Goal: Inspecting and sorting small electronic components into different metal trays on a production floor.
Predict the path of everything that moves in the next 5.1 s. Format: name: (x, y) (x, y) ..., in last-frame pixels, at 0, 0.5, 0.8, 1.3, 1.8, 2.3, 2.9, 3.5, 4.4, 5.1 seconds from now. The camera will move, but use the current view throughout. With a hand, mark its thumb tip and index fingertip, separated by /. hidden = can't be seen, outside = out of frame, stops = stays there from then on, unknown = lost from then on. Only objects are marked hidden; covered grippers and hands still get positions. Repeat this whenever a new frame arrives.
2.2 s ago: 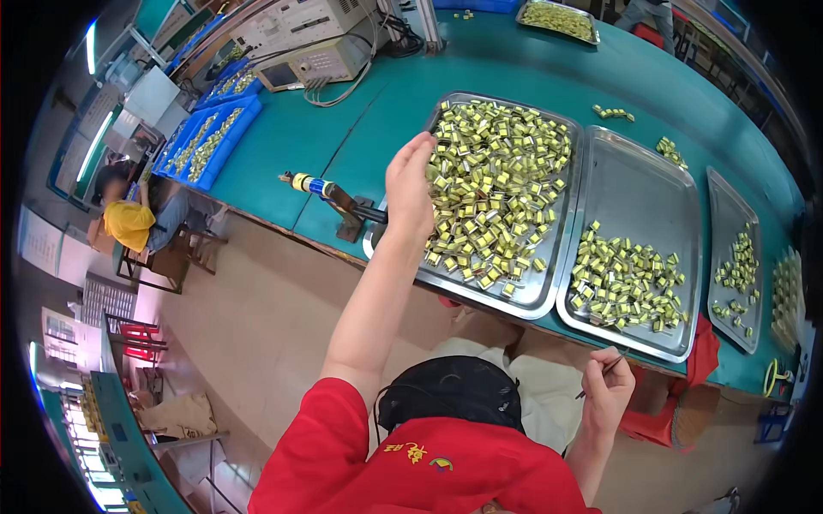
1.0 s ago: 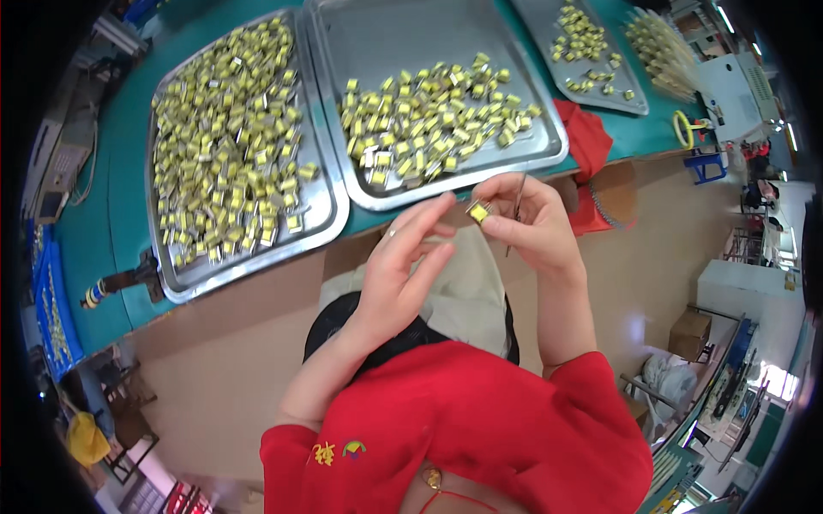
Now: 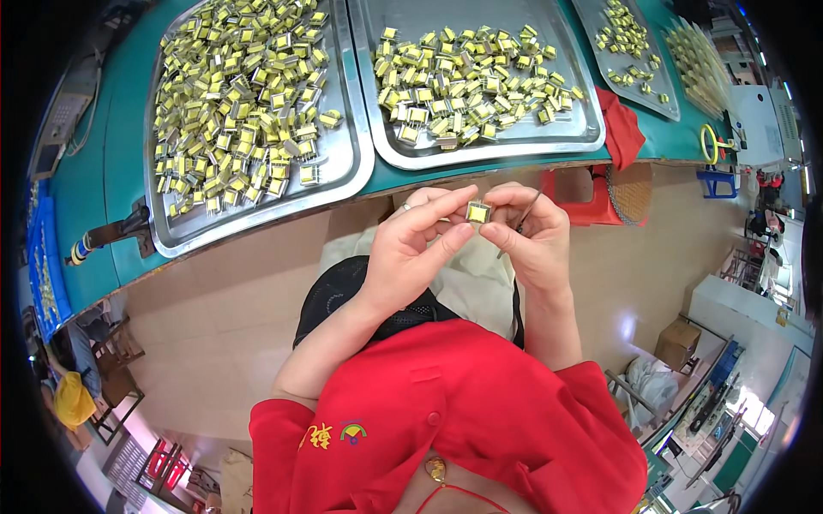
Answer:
metal tweezers: (521, 218) (520, 218) (517, 217) (516, 223) (548, 193) (538, 199) (523, 208) (521, 212) (514, 213) (522, 195)
small yellow transformer: (477, 213) (467, 215) (467, 214) (469, 219) (454, 211) (442, 220) (428, 231) (424, 233) hidden (428, 232)
small yellow transformer: hidden hidden hidden hidden hidden (507, 121) (478, 213) (472, 213) (471, 213) (464, 213)
left hand: (465, 232)/(473, 190) (450, 209)/(475, 194) (457, 215)/(476, 196) (467, 236)/(474, 200) (458, 225)/(463, 195) (458, 223)/(463, 205) (465, 229)/(469, 193) (460, 225)/(463, 195) (457, 223)/(470, 197) (464, 231)/(473, 194)
right hand: (482, 231)/(488, 196) (477, 231)/(484, 200) (476, 231)/(482, 204) (478, 230)/(483, 211) (511, 196)/(516, 178) (516, 129)/(517, 105) (487, 222)/(485, 189) (478, 229)/(484, 193) (473, 232)/(480, 190) (498, 211)/(498, 182)

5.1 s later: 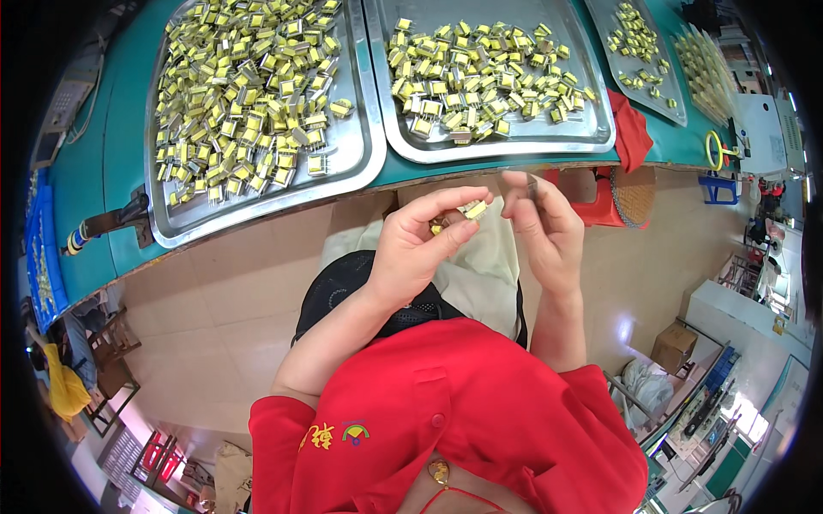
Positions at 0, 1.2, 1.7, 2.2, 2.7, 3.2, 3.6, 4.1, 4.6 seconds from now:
metal tweezers: (532, 193) (506, 231) (507, 225) (578, 200) (634, 163) (642, 185) (635, 191) (627, 202) (558, 221)
small yellow transformer: (437, 227) hidden hidden (467, 210) hidden hidden hidden (572, 145) (483, 208)
small yellow transformer: (475, 209) (476, 219) (478, 218) (510, 210) (630, 137) (615, 133) (615, 130) (606, 162) (526, 206)
left hand: (474, 227)/(483, 190) (471, 236)/(480, 206) (473, 237)/(482, 206) (508, 228)/(517, 190) (627, 143)/(629, 129) (610, 136)/(609, 126) (611, 133)/(611, 123) (600, 178)/(611, 157) (524, 223)/(532, 194)
right hand: (508, 208)/(509, 179) (503, 233)/(506, 209) (510, 231)/(508, 211) (575, 205)/(580, 191) (636, 177)/(639, 171) (645, 198)/(647, 191) (639, 199)/(639, 194) (628, 207)/(628, 196) (561, 230)/(574, 215)

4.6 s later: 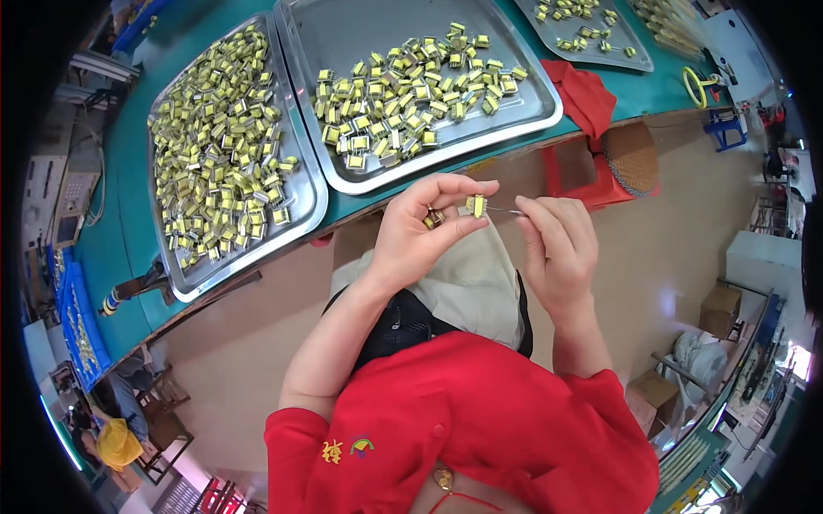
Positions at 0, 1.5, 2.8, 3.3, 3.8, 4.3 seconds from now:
metal tweezers: (513, 212) (515, 218) (536, 205) (539, 217) (527, 224) (525, 222)
small yellow transformer: (433, 218) (439, 221) (429, 232) (428, 237) hidden hidden
small yellow transformer: (476, 206) (483, 212) (441, 219) (439, 223) (443, 225) (447, 226)
small yellow transformer: (490, 104) (490, 104) (482, 210) (479, 219) (474, 217) (473, 218)
left hand: (479, 223)/(479, 192) (482, 228)/(487, 199) (474, 234)/(472, 195) (471, 240)/(469, 206) (461, 219)/(480, 202) (475, 235)/(481, 202)
right hand: (521, 220)/(526, 201) (527, 222)/(528, 205) (491, 218)/(488, 189) (490, 235)/(492, 203) (482, 236)/(487, 194) (483, 233)/(488, 209)

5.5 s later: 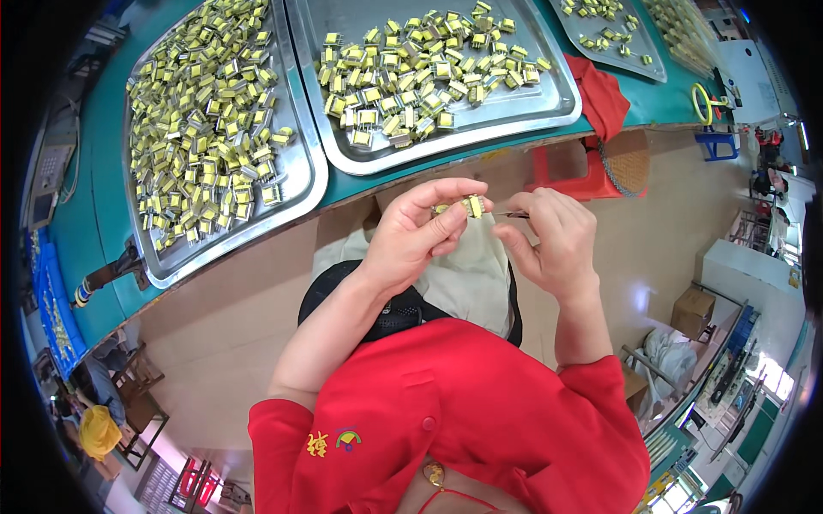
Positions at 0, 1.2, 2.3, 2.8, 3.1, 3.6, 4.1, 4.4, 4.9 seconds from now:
metal tweezers: (516, 215) (512, 237) (511, 235) (522, 219) (583, 176) (606, 128) (611, 135) (637, 149) (550, 88)
small yellow transformer: (473, 206) (486, 224) (485, 224) (478, 207) (519, 183) (559, 127) (588, 86) (600, 67) (447, 149)
left hand: (460, 207)/(478, 185) (470, 222)/(493, 203) (472, 222)/(492, 203) (466, 203)/(488, 187) (501, 179)/(516, 170) (597, 101)/(587, 95) (589, 103)/(579, 98) (601, 69)/(593, 74) (430, 152)/(445, 136)
right hand: (495, 221)/(519, 210) (484, 246)/(530, 241) (484, 237)/(536, 240) (506, 224)/(506, 225) (578, 166)/(577, 154) (614, 150)/(614, 132) (618, 153)/(618, 142) (621, 138)/(623, 135) (532, 91)/(544, 72)

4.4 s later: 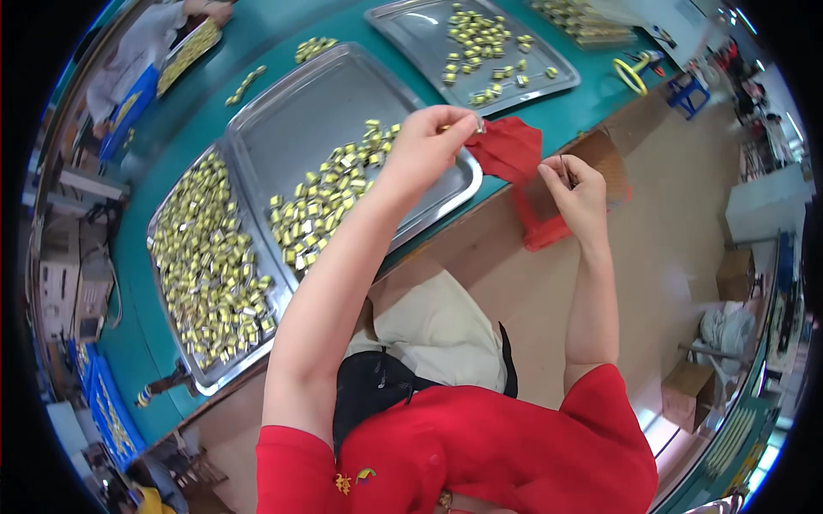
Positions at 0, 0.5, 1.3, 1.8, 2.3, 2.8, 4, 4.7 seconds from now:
metal tweezers: (564, 172) (453, 166) (475, 171) (464, 264) (457, 279) (454, 283) (440, 295) (447, 287)
small yellow transformer: (477, 125) (368, 265) (379, 301) (392, 304) (394, 306) (388, 306) hidden hidden
small yellow transformer: hidden (433, 164) (454, 168) (430, 271) (429, 284) (427, 287) (415, 306) (414, 303)
left hand: (476, 129)/(477, 134) (355, 273)/(367, 254) (387, 310)/(367, 295) (406, 315)/(380, 301) (408, 314)/(383, 303) (391, 311)/(380, 289) (400, 312)/(413, 301) (399, 311)/(416, 288)
right hand: (543, 172)/(546, 167) (440, 176)/(443, 153) (445, 180)/(453, 163) (428, 286)/(430, 258) (426, 299)/(428, 274) (424, 303)/(426, 277) (409, 327)/(415, 291) (421, 317)/(418, 291)

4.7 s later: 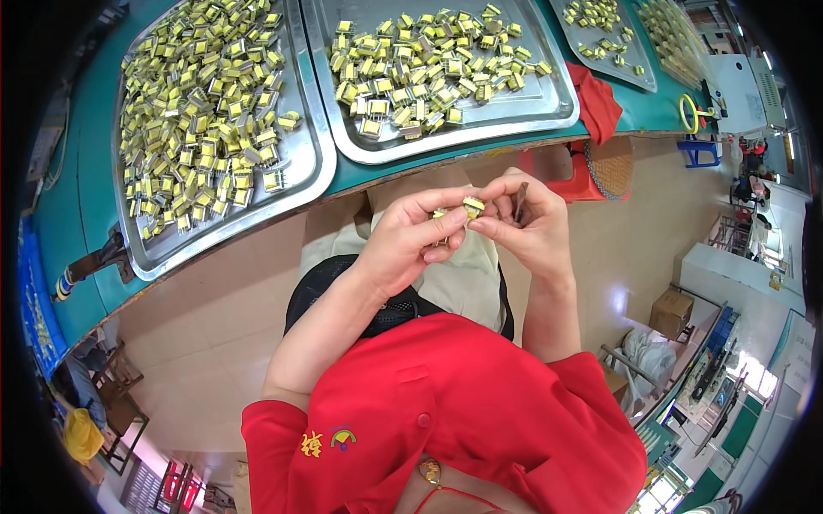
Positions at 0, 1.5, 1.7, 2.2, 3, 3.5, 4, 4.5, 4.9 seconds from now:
metal tweezers: (519, 203) (523, 196) (534, 171) (494, 216) (480, 221) (480, 230) (482, 225) (486, 237) (503, 205)
small yellow transformer: (473, 207) (213, 25) (274, 56) (448, 202) (453, 211) (458, 219) (459, 216) (466, 227) (458, 215)
left hand: (457, 209)/(477, 191) (227, 32)/(222, 12) (282, 82)/(277, 43) (442, 218)/(450, 179) (435, 225)/(452, 192) (438, 227)/(461, 201) (440, 225)/(461, 198) (448, 233)/(471, 208) (444, 227)/(463, 200)
right hand: (473, 224)/(485, 195) (498, 196)/(497, 175) (523, 180)/(507, 172) (472, 227)/(501, 213) (458, 227)/(502, 228) (462, 234)/(503, 234) (461, 232)/(506, 230) (464, 249)/(499, 246) (505, 217)/(493, 212)

